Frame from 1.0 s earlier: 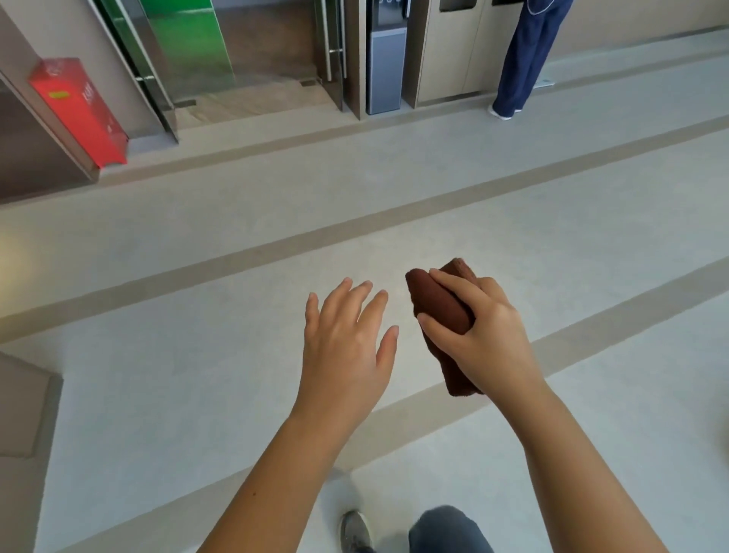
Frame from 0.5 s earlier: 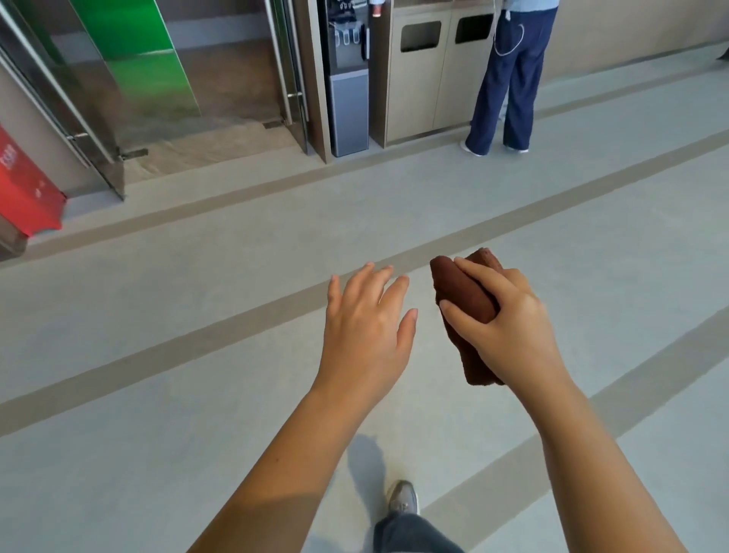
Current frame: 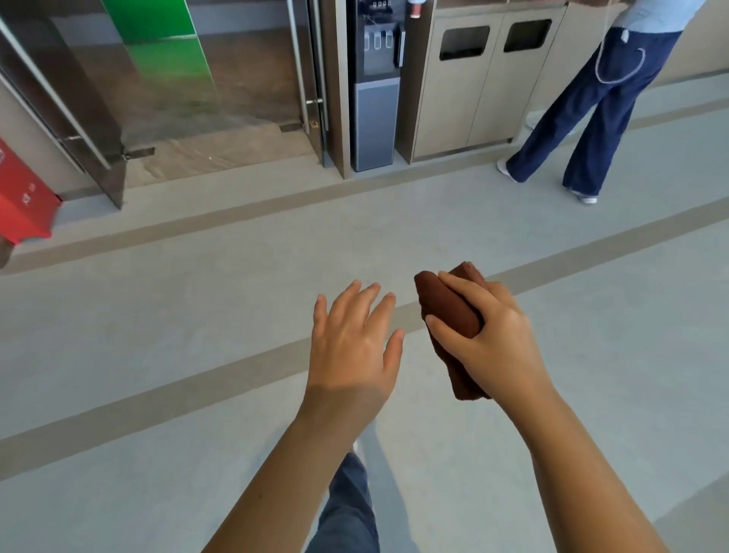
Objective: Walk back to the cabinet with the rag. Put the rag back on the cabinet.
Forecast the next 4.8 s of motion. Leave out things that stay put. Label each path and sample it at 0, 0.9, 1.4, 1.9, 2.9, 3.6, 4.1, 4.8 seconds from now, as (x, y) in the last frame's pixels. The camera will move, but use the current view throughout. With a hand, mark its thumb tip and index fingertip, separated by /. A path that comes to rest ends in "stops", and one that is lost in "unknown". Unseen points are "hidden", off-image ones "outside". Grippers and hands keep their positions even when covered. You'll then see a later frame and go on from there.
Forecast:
dark brown rag: (456, 324) (447, 54) (436, 15) outside outside outside outside outside
left hand: (398, 324)/(388, 294) (424, 52)/(420, 44) (417, 13)/(412, 9) outside outside outside outside outside
right hand: (428, 318)/(435, 270) (435, 52)/(438, 34) (426, 14)/outside outside outside outside outside outside

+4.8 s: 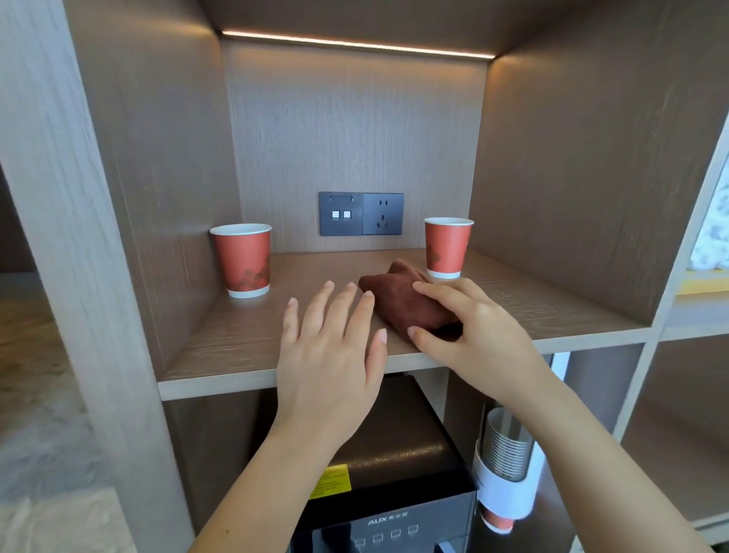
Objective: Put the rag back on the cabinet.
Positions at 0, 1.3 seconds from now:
dark brown rag: (408, 300) (533, 275)
left hand: (376, 328)/(361, 303) (494, 318)/(469, 302)
right hand: (409, 326)/(412, 276) (507, 302)/(499, 289)

